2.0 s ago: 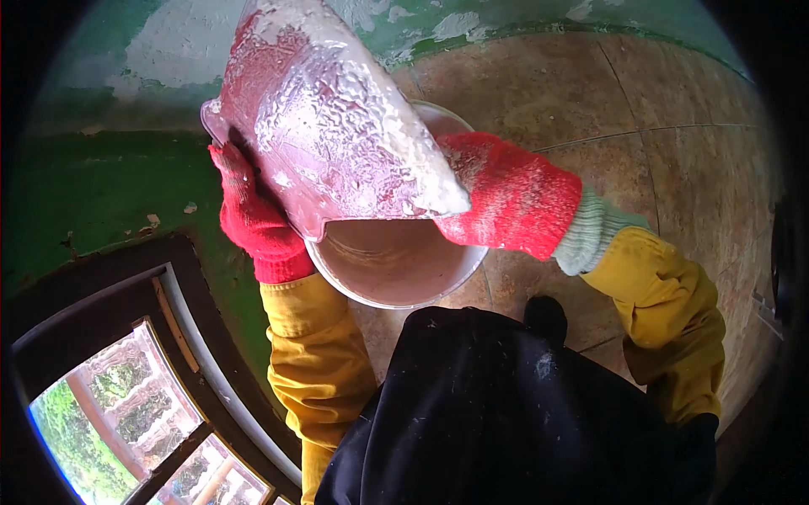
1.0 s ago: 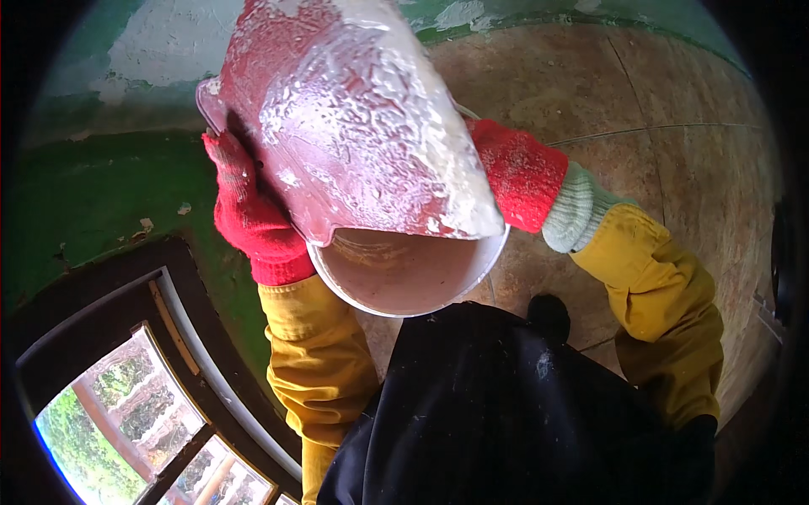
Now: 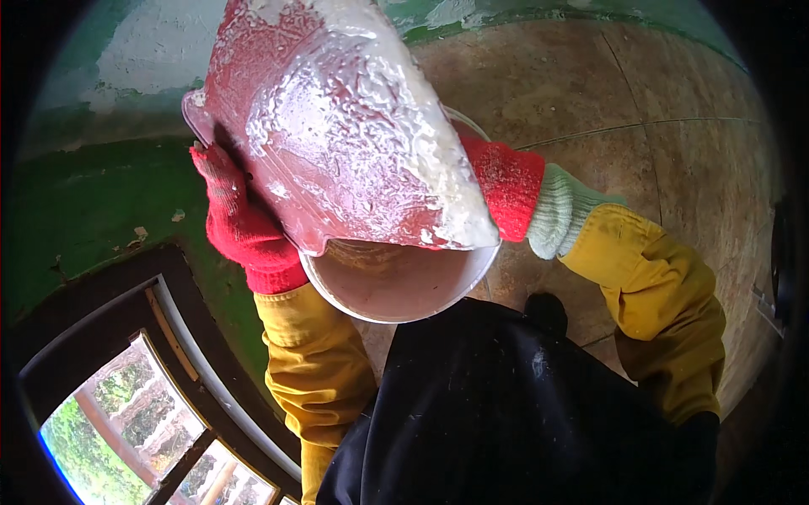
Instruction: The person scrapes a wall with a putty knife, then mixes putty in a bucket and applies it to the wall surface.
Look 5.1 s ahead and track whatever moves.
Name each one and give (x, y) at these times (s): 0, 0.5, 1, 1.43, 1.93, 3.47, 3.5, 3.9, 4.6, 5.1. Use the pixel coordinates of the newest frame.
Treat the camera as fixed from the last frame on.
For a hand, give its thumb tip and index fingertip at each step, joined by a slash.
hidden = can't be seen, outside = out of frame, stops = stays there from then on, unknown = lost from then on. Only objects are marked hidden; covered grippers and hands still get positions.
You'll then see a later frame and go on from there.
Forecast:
red plastic putty scraper: (339, 131) (351, 124) (347, 121) (352, 134) (331, 135) (273, 163) stops
left hand: (193, 156)/(228, 111) (206, 148)/(236, 105) (203, 146)/(236, 101) (208, 152)/(241, 107) (199, 154)/(232, 109) (228, 220)/(256, 191) (224, 223)/(254, 188) (222, 222)/(253, 187) (220, 223)/(253, 189) (224, 225)/(248, 192)
right hand: (379, 214)/(341, 175) (391, 206)/(354, 170) (452, 182)/(422, 145) (421, 201)/(399, 190) (397, 195)/(355, 175) (391, 223)/(379, 217) (391, 222)/(377, 216) (413, 242)/(394, 231) (390, 243)/(380, 236) (404, 247)/(378, 237)

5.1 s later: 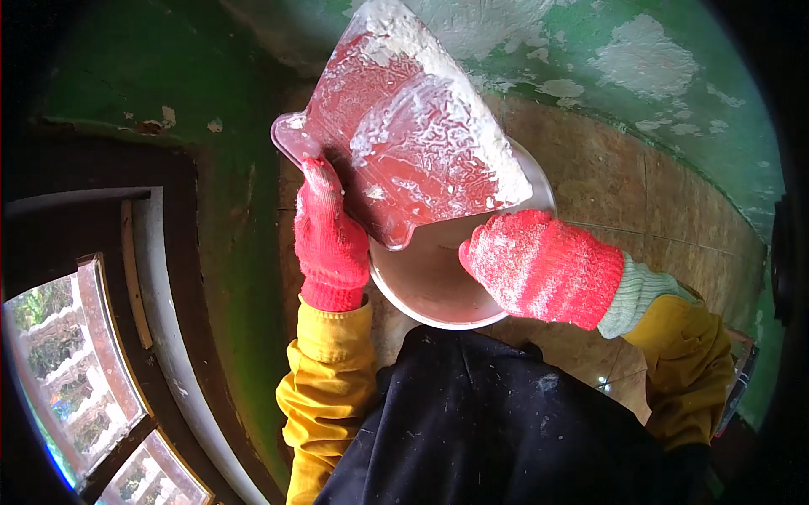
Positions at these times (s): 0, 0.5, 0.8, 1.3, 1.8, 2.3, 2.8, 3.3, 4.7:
red plastic putty scraper: (399, 129) (396, 133) (393, 128) (382, 119) (369, 129) (439, 121) (556, 143) (591, 158) (585, 151)
metal putty knife with dark handle: hidden hidden hidden hidden (453, 233) (475, 259) (501, 264) (541, 244) (498, 268)
left hand: (309, 165)/(333, 143) (306, 166)/(309, 145) (306, 174)/(319, 146) (320, 194)/(294, 158) (290, 161)/(304, 147) (395, 162)/(396, 158) (530, 190)/(501, 171) (569, 197)/(539, 179) (550, 177)/(516, 149)
right hand: (491, 273)/(467, 255) (477, 265)/(458, 251) (465, 252)/(450, 238) (460, 236)/(459, 225) (479, 236)/(473, 225) (510, 282)/(508, 265) (523, 299)/(519, 266) (551, 278)/(551, 246) (513, 295)/(512, 266)

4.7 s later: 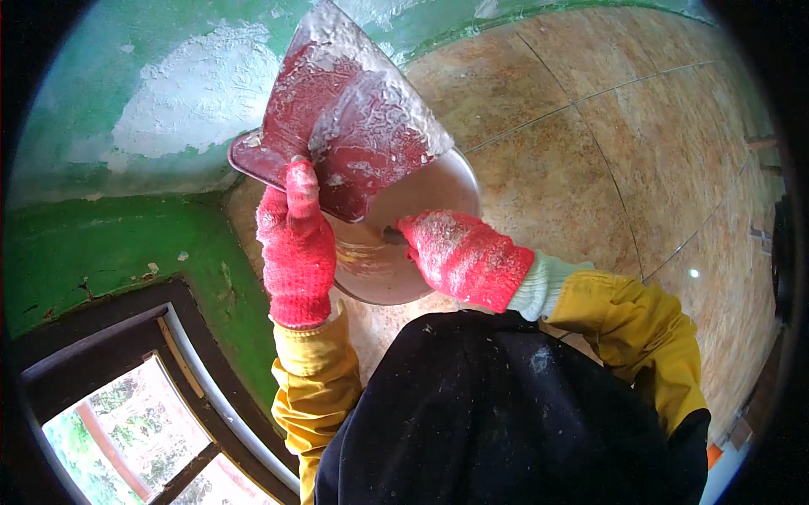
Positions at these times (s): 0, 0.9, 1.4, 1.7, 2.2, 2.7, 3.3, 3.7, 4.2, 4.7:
red plastic putty scraper: (344, 119) (336, 91) (358, 92) (372, 94) (376, 89) (409, 86) (392, 81) (408, 87) (411, 83) (410, 81)
metal putty knife with dark handle: (389, 235) (386, 162) (373, 225) (401, 172) (409, 215) (390, 219) (408, 190) (390, 211) (392, 212) (429, 185)
left hand: (301, 171)/(305, 160) (288, 114)/(300, 111) (302, 114)/(317, 112) (317, 111)/(325, 107) (319, 105)/(333, 97) (360, 102)/(362, 97) (334, 93)/(344, 90) (347, 92)/(361, 91) (354, 92)/(368, 94) (362, 84)/(366, 88)
right hand: (416, 248)/(405, 226) (420, 202)/(412, 178) (401, 255)/(399, 239) (440, 210)/(417, 188) (444, 244)/(424, 227) (410, 222)/(399, 220) (437, 200)/(431, 185) (412, 226)/(400, 209) (417, 222)/(403, 206) (462, 226)/(441, 191)

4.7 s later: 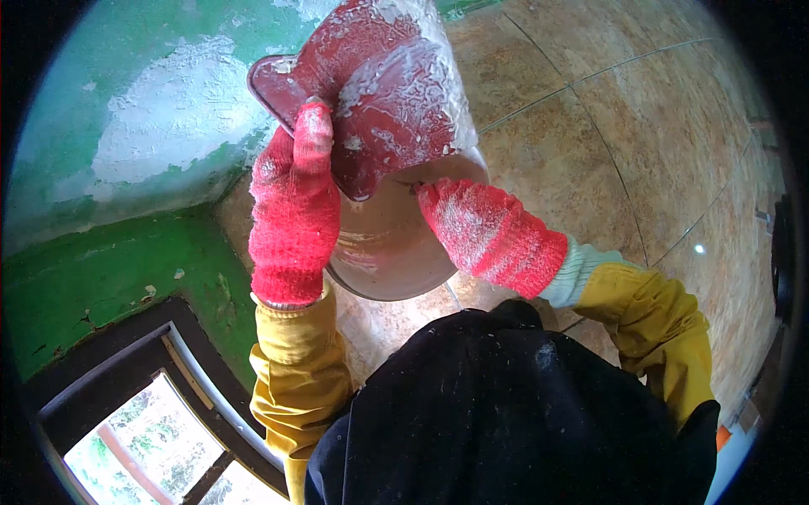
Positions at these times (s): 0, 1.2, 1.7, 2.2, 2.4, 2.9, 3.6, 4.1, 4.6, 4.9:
red plastic putty scraper: (372, 92) (400, 99) (390, 97) (377, 88) (371, 90) (371, 90) (347, 89) (360, 89) (368, 87) (364, 79)
metal putty knife with dark handle: (413, 188) (431, 224) (414, 191) (403, 219) (388, 225) (373, 203) (379, 190) (356, 199) (365, 205) (393, 207)
left hand: (319, 107)/(332, 104) (362, 105)/(366, 103) (351, 106)/(351, 100) (319, 103)/(333, 102) (312, 102)/(332, 100) (315, 105)/(328, 101) (285, 110)/(303, 103) (298, 102)/(311, 100) (301, 100)/(319, 98) (306, 102)/(318, 103)
right hand: (449, 226)/(426, 194) (459, 264)/(449, 229) (450, 235)/(430, 198) (433, 258)/(415, 228) (425, 265)/(397, 231) (397, 219)/(392, 207) (400, 205)/(398, 188) (376, 232)/(371, 217) (381, 212)/(374, 204) (445, 202)/(431, 189)

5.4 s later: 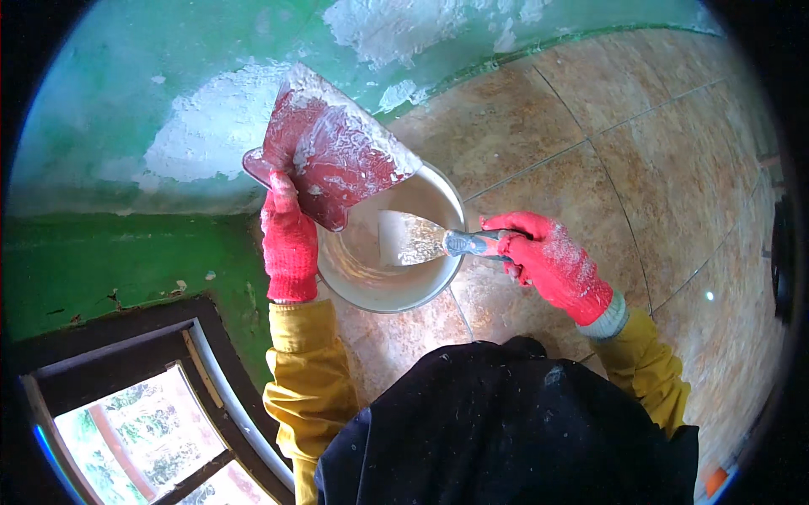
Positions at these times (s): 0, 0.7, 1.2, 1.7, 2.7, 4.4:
red plastic putty scraper: (329, 151) (351, 157) (334, 169) (305, 195) (316, 230) (412, 170)
metal putty knife with dark handle: (449, 242) (470, 236) (464, 235) (466, 247) (433, 251) (496, 150)
left hand: (275, 175)/(296, 160) (304, 186)/(317, 174) (285, 199)/(298, 180) (267, 234)/(286, 212) (341, 275)/(282, 273) (370, 229)/(345, 228)
right hand: (499, 243)/(482, 231) (510, 260)/(500, 230) (507, 267)/(494, 232) (513, 264)/(493, 236) (482, 271)/(458, 254) (525, 176)/(517, 129)

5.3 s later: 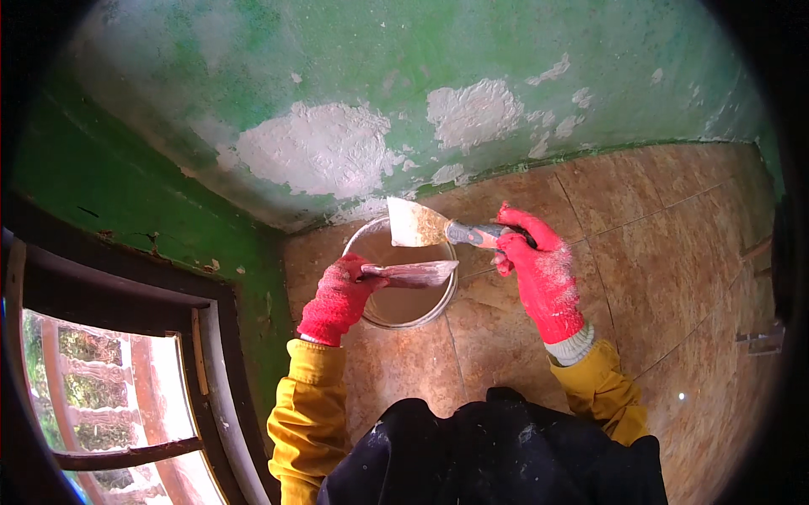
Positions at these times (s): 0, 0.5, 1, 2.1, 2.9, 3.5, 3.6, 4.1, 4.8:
red plastic putty scraper: (411, 273) (408, 289) (390, 288) hidden hidden hidden hidden hidden hidden
metal putty knife with dark handle: (453, 232) (442, 246) (439, 242) hidden hidden hidden hidden hidden hidden
left hand: (384, 280)/(377, 272) (370, 276)/(350, 236) (375, 325)/(377, 311) unknown
right hand: (504, 238)/(502, 213) (489, 253)/(484, 229) (482, 243)/(478, 226) unknown

